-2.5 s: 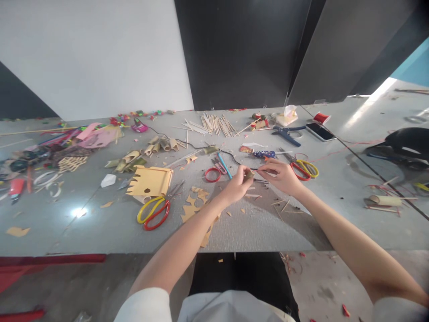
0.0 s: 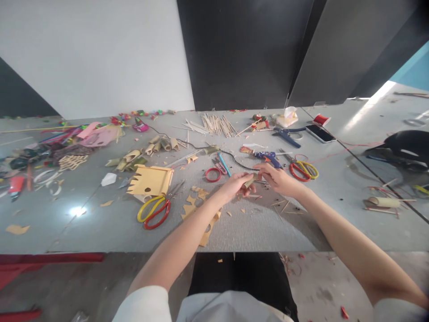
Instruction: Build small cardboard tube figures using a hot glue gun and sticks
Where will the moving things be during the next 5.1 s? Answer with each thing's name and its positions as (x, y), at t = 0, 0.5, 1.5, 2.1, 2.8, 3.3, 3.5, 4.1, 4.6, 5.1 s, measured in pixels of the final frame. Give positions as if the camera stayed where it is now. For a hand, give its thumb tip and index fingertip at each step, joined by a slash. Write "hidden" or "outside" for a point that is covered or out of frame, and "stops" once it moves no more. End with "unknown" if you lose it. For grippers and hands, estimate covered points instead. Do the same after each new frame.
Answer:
small olive-tan tube: (249, 182) (249, 181) (248, 180) (247, 179) (248, 179) (248, 179) (247, 179) (249, 180) (253, 168) (253, 168)
left hand: (255, 174)/(257, 181) (254, 174)/(258, 181) (252, 175)/(253, 177) (251, 173)/(248, 179) (253, 174)/(251, 179) (252, 173)/(253, 178) (253, 174)/(252, 177) (255, 176)/(253, 178) (251, 169)/(248, 164) (250, 169)/(247, 169)
right hand: (263, 175)/(253, 168) (262, 173)/(256, 165) (258, 175)/(253, 170) (259, 177)/(258, 177) (260, 173)/(259, 175) (260, 173)/(257, 175) (259, 174)/(256, 175) (254, 181)/(250, 172) (258, 171)/(256, 170) (259, 171)/(257, 169)

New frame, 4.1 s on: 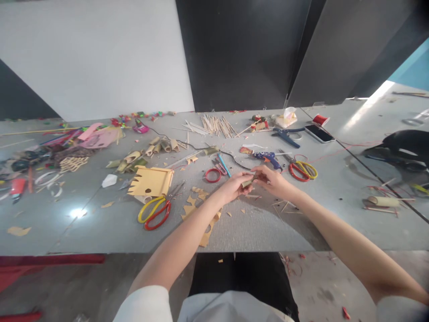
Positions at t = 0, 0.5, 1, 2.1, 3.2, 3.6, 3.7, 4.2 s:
small olive-tan tube: (249, 181) (253, 168) (253, 168) (237, 173) (238, 172) (241, 175) (242, 176) (251, 182)
thin dark metal tool: (267, 172) (268, 170) (268, 170) (255, 180) (258, 183) stops
left hand: (255, 176)/(253, 178) (250, 169)/(248, 165) (250, 169)/(246, 170) (234, 158)/(230, 165) (243, 164)/(238, 169) (251, 173)/(246, 175) (252, 175)/(248, 176) (255, 184)/(254, 189)
right hand: (254, 181)/(250, 172) (257, 171)/(256, 170) (258, 171)/(256, 169) (259, 175)/(255, 177) (277, 183)/(278, 181) (274, 188)/(278, 188) (276, 185)/(277, 184) (259, 179)/(256, 179)

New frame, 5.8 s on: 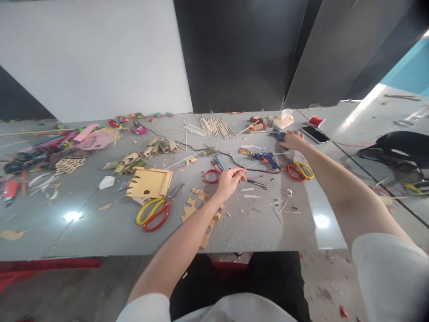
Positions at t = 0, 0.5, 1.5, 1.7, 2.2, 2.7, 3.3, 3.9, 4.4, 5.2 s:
blue-handled cutting pliers: (280, 135) (284, 135) (260, 177) (260, 179) (259, 177) (262, 177) (257, 175) (261, 173) stops
right hand: (278, 142)/(285, 141) (284, 142)/(293, 131) (260, 182)/(258, 167) (260, 182)/(256, 171) (263, 178)/(259, 173) (264, 177)/(262, 178) (261, 175)/(265, 180) (263, 173)/(266, 179) stops

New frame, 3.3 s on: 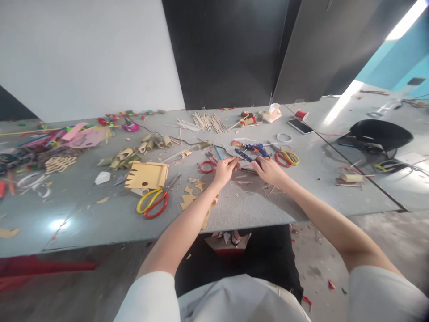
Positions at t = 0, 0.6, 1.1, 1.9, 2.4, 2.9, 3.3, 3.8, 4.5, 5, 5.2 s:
blue-handled cutting pliers: (247, 157) (250, 156) (249, 156) (251, 154) (256, 149) (251, 154) stops
right hand: (252, 162)/(256, 167) (253, 160)/(256, 166) (253, 160)/(256, 167) (254, 158)/(257, 166) (264, 151)/(264, 164) (256, 157)/(259, 160) (254, 158)/(258, 161) (254, 159)/(258, 166) stops

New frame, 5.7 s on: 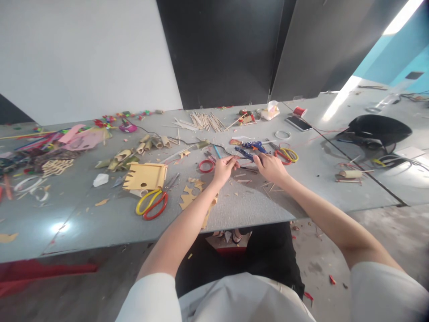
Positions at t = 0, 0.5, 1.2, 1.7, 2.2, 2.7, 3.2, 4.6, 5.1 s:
blue-handled cutting pliers: (247, 155) (248, 154) (247, 158) (246, 161) (250, 167) (252, 167) (251, 168) (259, 154) (271, 148)
right hand: (254, 156)/(258, 162) (254, 155)/(257, 165) (251, 157)/(259, 171) (250, 159)/(256, 171) (249, 159)/(259, 177) (252, 161)/(256, 176) (252, 161)/(257, 176) (262, 149)/(262, 164) (269, 143)/(273, 157)

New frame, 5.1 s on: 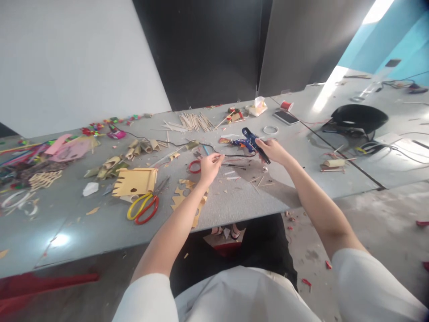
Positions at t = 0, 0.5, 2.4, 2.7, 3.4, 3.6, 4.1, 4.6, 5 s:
small olive-tan tube: hidden hidden hidden hidden (213, 159) (217, 159) (224, 163) stops
blue-handled cutting pliers: (254, 144) (281, 146) (281, 150) stops
left hand: (225, 155)/(223, 158) (224, 156)/(222, 158) (227, 156)/(227, 160) (223, 154)/(223, 157) (201, 143)/(216, 149) (207, 145)/(221, 151) (222, 152)/(226, 158) (227, 154)/(229, 161) (228, 155)/(228, 163)
right hand: (254, 139)/(259, 152) (276, 152)/(287, 148) (340, 134)/(341, 139) unknown

